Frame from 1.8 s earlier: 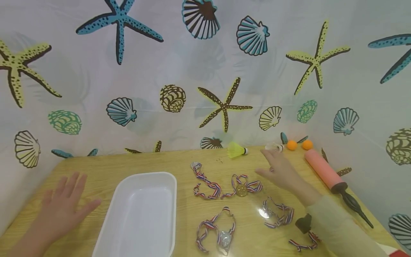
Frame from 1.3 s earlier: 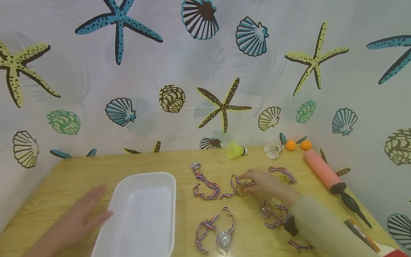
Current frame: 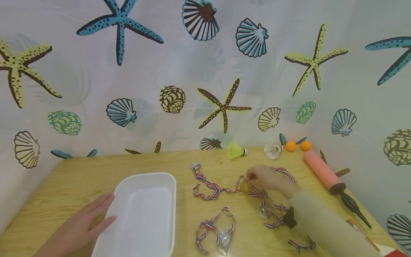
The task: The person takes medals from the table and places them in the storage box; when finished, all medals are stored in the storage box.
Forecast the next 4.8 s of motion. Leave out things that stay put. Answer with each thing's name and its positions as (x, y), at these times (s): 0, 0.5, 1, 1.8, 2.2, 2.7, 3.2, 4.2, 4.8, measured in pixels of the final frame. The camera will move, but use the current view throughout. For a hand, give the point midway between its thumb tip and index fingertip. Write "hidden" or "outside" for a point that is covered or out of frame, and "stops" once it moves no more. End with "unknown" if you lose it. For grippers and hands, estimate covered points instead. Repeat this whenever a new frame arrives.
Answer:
bronze medal with striped ribbon: (245, 186) (249, 149) (253, 127) (241, 113) (225, 100) (177, 94) (127, 111) (100, 105) (115, 162)
right hand: (233, 178) (238, 146) (242, 130) (232, 116) (215, 103) (173, 97) (132, 113) (107, 109) (118, 158)

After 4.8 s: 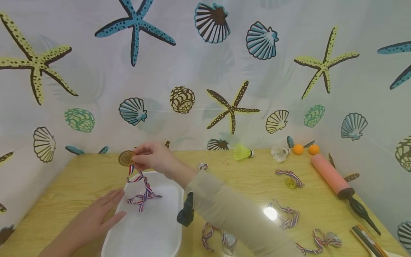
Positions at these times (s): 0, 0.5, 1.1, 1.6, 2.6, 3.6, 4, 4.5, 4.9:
bronze medal with striped ribbon: (127, 158) (135, 184) (144, 209) (155, 209) (155, 199) (146, 198) (141, 196) stops
right hand: (130, 155) (136, 176) (143, 196) (153, 198) (154, 187) (146, 187) (145, 186) (141, 177) (164, 153)

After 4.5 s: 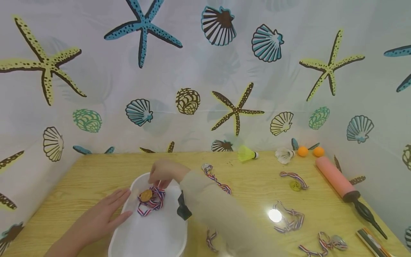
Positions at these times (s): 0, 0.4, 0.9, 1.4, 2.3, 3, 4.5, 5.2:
silver medal with striped ribbon: (207, 168) (207, 168) (207, 168) (206, 168) (197, 175) (200, 174) (213, 129) (206, 110)
right hand: (147, 177) (169, 153) (196, 153) (198, 160) (188, 166) (191, 170) (203, 127) (195, 113)

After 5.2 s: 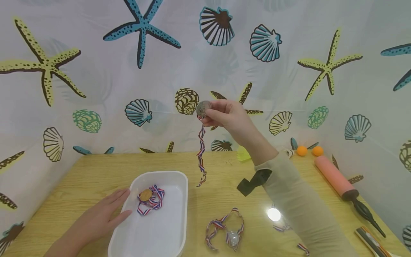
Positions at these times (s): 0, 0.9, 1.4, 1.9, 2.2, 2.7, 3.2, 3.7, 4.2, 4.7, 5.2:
silver medal with striped ribbon: (204, 110) (168, 119) (168, 151) (170, 174) (170, 181) (166, 185) (166, 188) (165, 190) (166, 191) stops
right hand: (193, 113) (164, 120) (163, 147) (165, 169) (165, 175) (161, 174) (164, 181) (163, 180) (163, 180) (163, 174) (186, 177)

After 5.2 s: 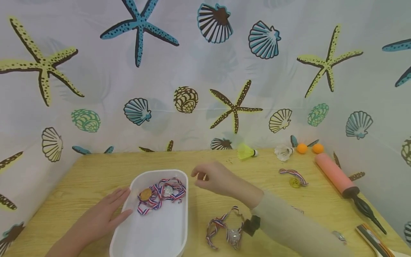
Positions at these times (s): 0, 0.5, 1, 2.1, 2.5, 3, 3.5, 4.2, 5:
silver medal with striped ribbon: (233, 237) (233, 237) (234, 235) (244, 210) (244, 188) (243, 174) (241, 169) (236, 156) (207, 140)
right hand: (185, 176) (217, 211) (219, 227) (232, 199) (233, 181) (231, 170) (230, 164) (226, 154) (199, 134)

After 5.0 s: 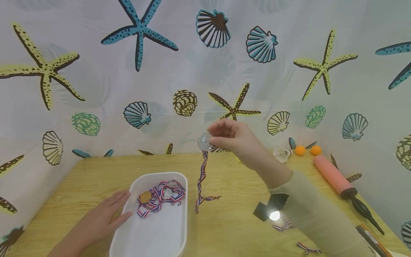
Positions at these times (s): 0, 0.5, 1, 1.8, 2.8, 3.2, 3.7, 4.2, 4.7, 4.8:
silver medal with striped ribbon: (205, 142) (180, 136) (147, 154) (139, 195) (143, 210) (145, 210) (144, 214) stops
right hand: (198, 136) (176, 131) (146, 147) (138, 184) (142, 198) (145, 200) (145, 204) (143, 207) (144, 196) (147, 191)

